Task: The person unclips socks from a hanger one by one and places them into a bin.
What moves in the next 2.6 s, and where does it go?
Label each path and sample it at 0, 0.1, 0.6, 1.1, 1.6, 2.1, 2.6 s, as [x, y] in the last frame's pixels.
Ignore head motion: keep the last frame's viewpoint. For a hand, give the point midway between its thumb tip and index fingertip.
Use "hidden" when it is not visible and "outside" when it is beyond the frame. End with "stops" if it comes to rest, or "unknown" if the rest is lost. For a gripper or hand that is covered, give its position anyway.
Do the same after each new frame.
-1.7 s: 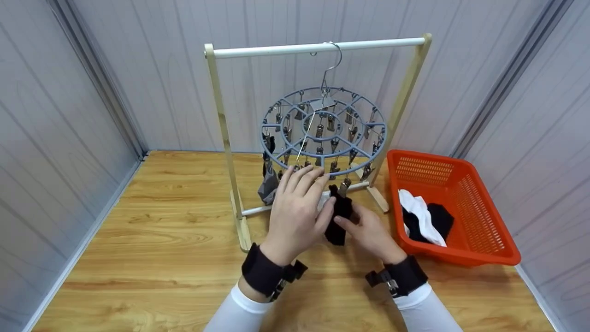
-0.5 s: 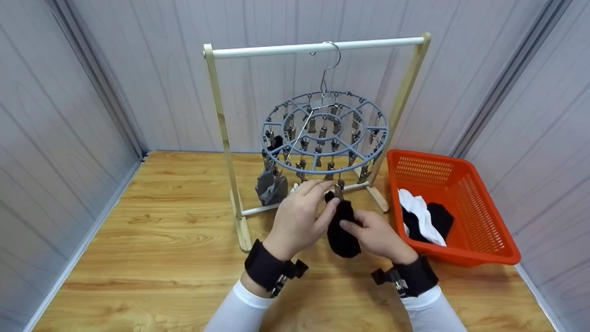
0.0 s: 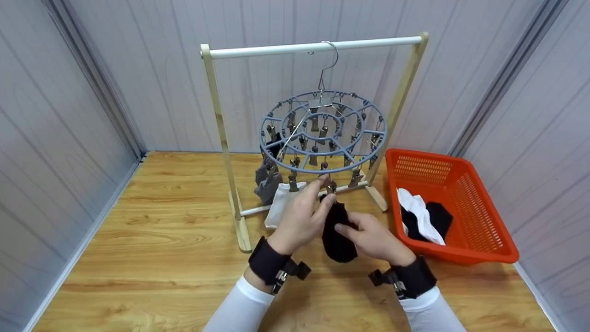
black sock: [337, 231] [337, 232] [337, 231] [335, 233] [336, 230] [339, 234] [357, 230]
right hand: [331, 226] [331, 226] [330, 226] [328, 228] [328, 226] [333, 228] [349, 224]

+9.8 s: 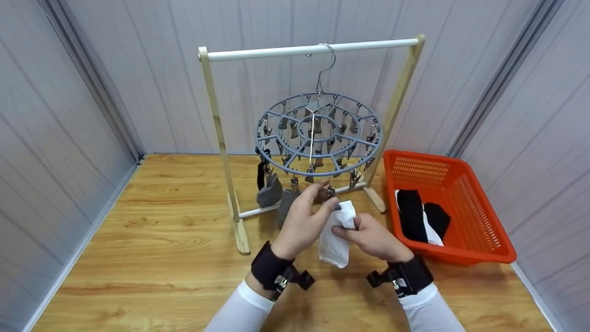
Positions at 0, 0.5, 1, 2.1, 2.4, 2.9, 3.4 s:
white sock: [336, 234] [334, 234] [334, 230] [341, 230] [349, 230] [360, 224] [369, 220]
left hand: [331, 188] [328, 187] [327, 188] [328, 191] [326, 191] [321, 186] [296, 175]
right hand: [329, 230] [329, 228] [329, 225] [337, 226] [347, 228] [357, 221] [364, 214]

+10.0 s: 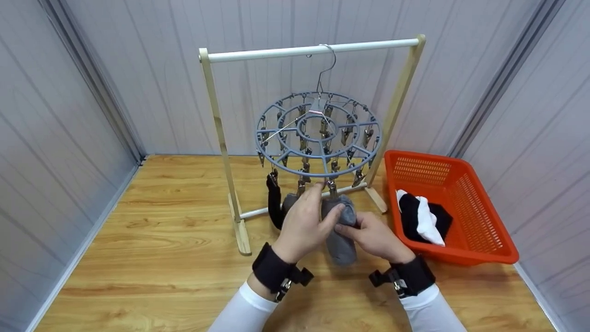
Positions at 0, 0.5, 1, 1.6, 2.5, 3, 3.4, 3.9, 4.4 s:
gray sock: [341, 231] [339, 233] [335, 233] [334, 233] [343, 233] [354, 230] [359, 227] [367, 222] [388, 214]
left hand: [330, 190] [326, 184] [331, 189] [328, 189] [329, 189] [328, 189] [322, 185] [299, 173] [298, 170]
right hand: [330, 225] [328, 229] [328, 231] [330, 229] [339, 228] [348, 223] [353, 222] [362, 217] [381, 203]

